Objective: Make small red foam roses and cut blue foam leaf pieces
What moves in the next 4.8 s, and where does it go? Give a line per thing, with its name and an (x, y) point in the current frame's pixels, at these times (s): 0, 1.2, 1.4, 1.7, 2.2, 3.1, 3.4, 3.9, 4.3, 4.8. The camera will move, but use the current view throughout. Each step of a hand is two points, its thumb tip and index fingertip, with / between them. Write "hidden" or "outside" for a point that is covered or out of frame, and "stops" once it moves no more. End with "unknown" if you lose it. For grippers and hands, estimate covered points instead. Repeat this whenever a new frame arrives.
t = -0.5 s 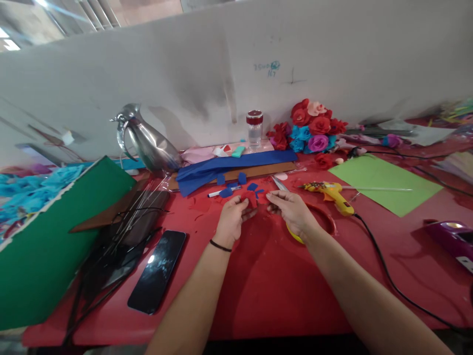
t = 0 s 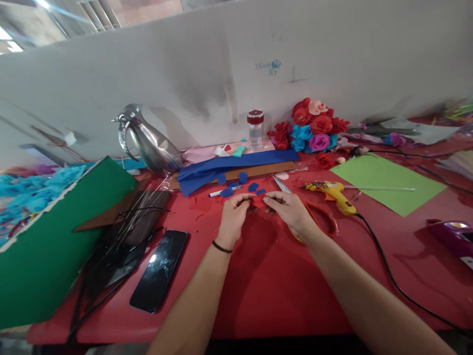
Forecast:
stack of red foam petals: (258, 201) (252, 198) (281, 185) (272, 186) (269, 194) (262, 194) (277, 184) (290, 176) (288, 179) (283, 185)
red foam petal: hidden hidden (236, 196) (245, 196) (257, 199) (256, 200) hidden hidden hidden hidden
left hand: (251, 202)/(255, 198) (250, 198)/(245, 190) (242, 201)/(239, 193) (253, 198)/(252, 192) (259, 197)/(260, 201) (259, 199)/(262, 199) (252, 201)/(256, 201) (267, 209)/(275, 207) (240, 216)/(246, 213) (244, 219)/(251, 220)
right hand: (262, 199)/(261, 202) (269, 197)/(262, 196) (279, 186)/(279, 186) (274, 190)/(276, 191) (270, 191)/(272, 193) (263, 202)/(262, 197) (281, 189)/(282, 189) (291, 181)/(296, 184) (289, 184)/(293, 187) (282, 188)/(286, 191)

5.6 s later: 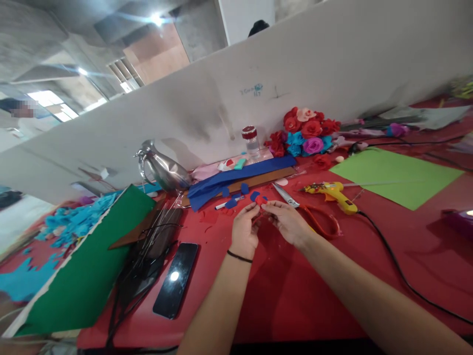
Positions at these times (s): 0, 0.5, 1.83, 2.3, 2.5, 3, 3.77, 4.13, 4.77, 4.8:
stack of red foam petals: (260, 201) (265, 201) (243, 213) stops
left hand: (260, 206)/(255, 204) (259, 206)/(259, 204) (227, 201)/(227, 203) (238, 310)/(245, 297) outside outside/(199, 340) (198, 218)/(198, 215) (186, 230)/(191, 230) (140, 352)/(155, 344) (147, 332)/(162, 326)
right hand: (261, 206)/(266, 208) (268, 200)/(273, 200) (274, 204)/(268, 203) (262, 225)/(263, 228) (241, 229)/(239, 233) (218, 224)/(215, 226) (230, 242)/(222, 238) (231, 244)/(221, 244) (221, 246)/(218, 250) (221, 247)/(220, 252)

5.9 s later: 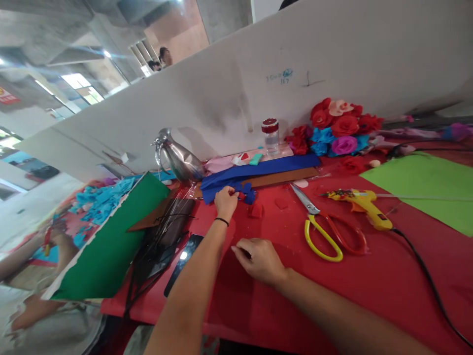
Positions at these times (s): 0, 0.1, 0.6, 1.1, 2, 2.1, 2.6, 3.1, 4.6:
stack of blue foam leaf pieces: (248, 195) (248, 195) (243, 192) (251, 204) (252, 205) (251, 204) (253, 204) (255, 205) (269, 204)
left hand: (237, 194)/(237, 193) (233, 191)/(233, 190) (238, 192)/(233, 189) (254, 206)/(253, 203) (246, 208)/(246, 206) (246, 207)/(246, 207) (256, 212)/(250, 214) (254, 210)/(246, 213) (249, 201)/(245, 202)
right hand: (235, 247)/(242, 260) (235, 247)/(241, 259) (236, 245)/(241, 259) (258, 207)/(260, 214) (256, 212)/(256, 211) (256, 211)/(256, 211) (257, 213)/(256, 211) (259, 212)/(261, 212) (268, 207)/(273, 210)

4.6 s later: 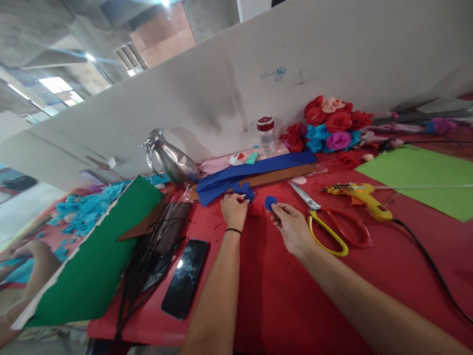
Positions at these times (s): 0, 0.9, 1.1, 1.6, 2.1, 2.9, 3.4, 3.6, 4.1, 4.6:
stack of blue foam leaf pieces: (271, 203) (258, 213) (259, 213) (260, 210) (259, 213) (256, 209) (252, 203) (258, 204) (264, 205) (257, 204)
left hand: (248, 201)/(245, 203) (250, 209)/(259, 209) (251, 208)/(261, 209) (249, 199)/(255, 201) (257, 208)/(259, 209) (257, 211)/(257, 211) (252, 202)/(250, 199) (258, 205)/(258, 201) (265, 207)/(266, 209) (258, 204)/(258, 209)
right hand: (270, 206)/(275, 209) (261, 214)/(262, 218) (264, 213)/(263, 216) (261, 215)/(262, 215) (264, 220)/(259, 216) (261, 213)/(263, 213) (269, 203)/(269, 206) (261, 211)/(266, 208) (266, 208)/(270, 209) (269, 216)/(267, 213)

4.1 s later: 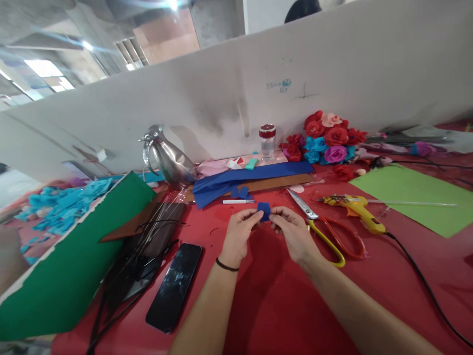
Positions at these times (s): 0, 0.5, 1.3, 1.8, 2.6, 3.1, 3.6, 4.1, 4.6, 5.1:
stack of blue foam leaf pieces: (264, 211) (257, 210) (223, 203) (221, 201) (259, 211) (259, 210) (227, 202) (230, 203) (252, 204) (250, 204)
blue foam leaf piece: (245, 192) (245, 192) (245, 192) (242, 190) (259, 208) (259, 209) hidden hidden hidden hidden
blue foam leaf piece: hidden hidden hidden hidden (243, 197) (243, 197) (243, 197) (244, 188) (251, 204) (249, 204)
left hand: (265, 213)/(265, 215) (258, 210)/(257, 214) (224, 199)/(223, 208) (224, 201)/(222, 207) (260, 212)/(258, 213) (262, 211)/(260, 212) (230, 203)/(226, 207) (234, 204)/(230, 206) (255, 208)/(253, 211) (254, 210)/(250, 210)
right hand: (267, 214)/(270, 215) (268, 222)/(266, 219) (250, 193)/(251, 195) (244, 187)/(247, 189) (259, 206)/(262, 200) (261, 205)/(262, 200) (255, 194)/(255, 196) (252, 193)/(253, 195) (260, 212)/(253, 213) (257, 214)/(250, 212)

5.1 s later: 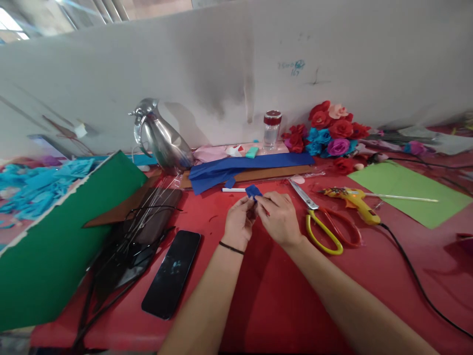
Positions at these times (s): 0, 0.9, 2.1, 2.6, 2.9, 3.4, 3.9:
yellow and red handled scissors: (314, 208) (314, 208) (314, 210) (277, 226) (275, 224) stops
stack of blue foam leaf pieces: (253, 192) (252, 192) (244, 189) stops
left hand: (257, 198)/(252, 198) (258, 194)/(253, 196) (247, 190)/(241, 194) (248, 189)/(242, 196) (245, 188)/(239, 200) (244, 188)/(239, 196) (245, 189)/(240, 195)
right hand: (260, 202)/(252, 200) (259, 198)/(259, 199) (311, 238)/(311, 212) (275, 245)/(273, 228) unknown

